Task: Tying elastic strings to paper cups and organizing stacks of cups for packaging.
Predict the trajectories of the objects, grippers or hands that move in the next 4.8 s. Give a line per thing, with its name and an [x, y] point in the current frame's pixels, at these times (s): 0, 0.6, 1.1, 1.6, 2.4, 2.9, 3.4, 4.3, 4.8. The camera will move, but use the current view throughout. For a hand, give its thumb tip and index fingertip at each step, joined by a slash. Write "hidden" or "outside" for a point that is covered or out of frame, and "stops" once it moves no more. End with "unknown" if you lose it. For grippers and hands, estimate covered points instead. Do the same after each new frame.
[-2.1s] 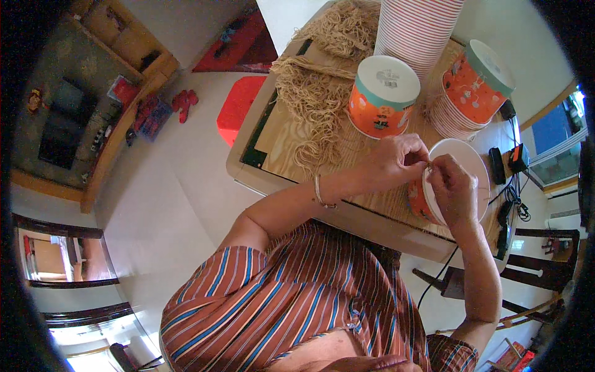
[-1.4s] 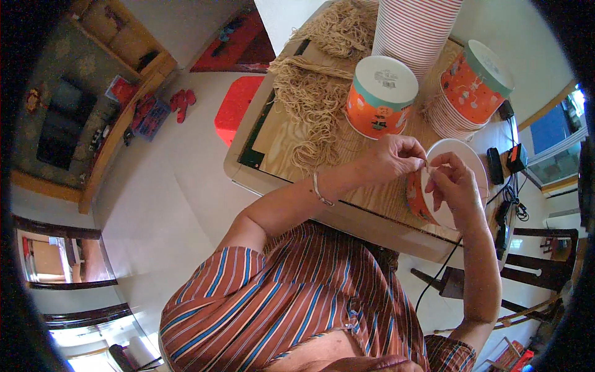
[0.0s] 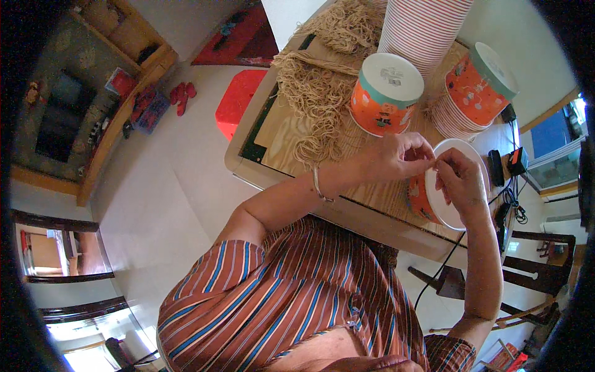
left hand: [429, 166]/[429, 158] [428, 166]/[425, 159] [428, 165]/[426, 161] [424, 167]/[422, 161] [433, 157]/[430, 149] [428, 149]/[426, 149] [429, 161]/[434, 154] stops

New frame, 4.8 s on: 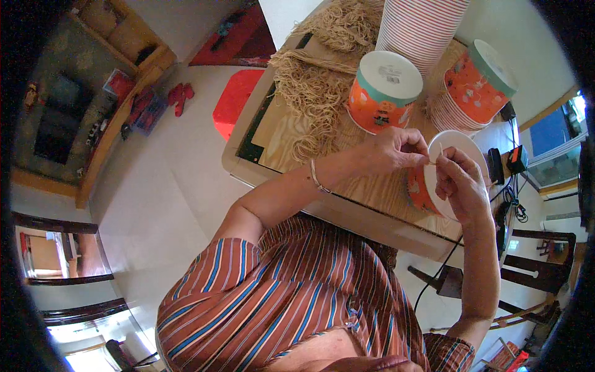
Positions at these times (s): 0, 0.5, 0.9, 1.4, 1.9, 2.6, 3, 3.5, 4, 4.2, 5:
left hand: [425, 162]/[424, 160] [427, 159]/[425, 154] [425, 155]/[426, 155] [427, 153]/[430, 154] [427, 160]/[430, 155] [425, 161]/[427, 156] [426, 159]/[425, 155] [425, 159]/[425, 155] [425, 157]/[428, 156] [410, 136]/[412, 134] [424, 154]/[425, 155]
right hand: [443, 158]/[440, 162] [435, 161]/[434, 163] [434, 171]/[435, 165] [435, 168]/[437, 164] [435, 166]/[436, 163] [431, 160]/[434, 158] [436, 159]/[437, 163] [431, 160]/[433, 163] stops

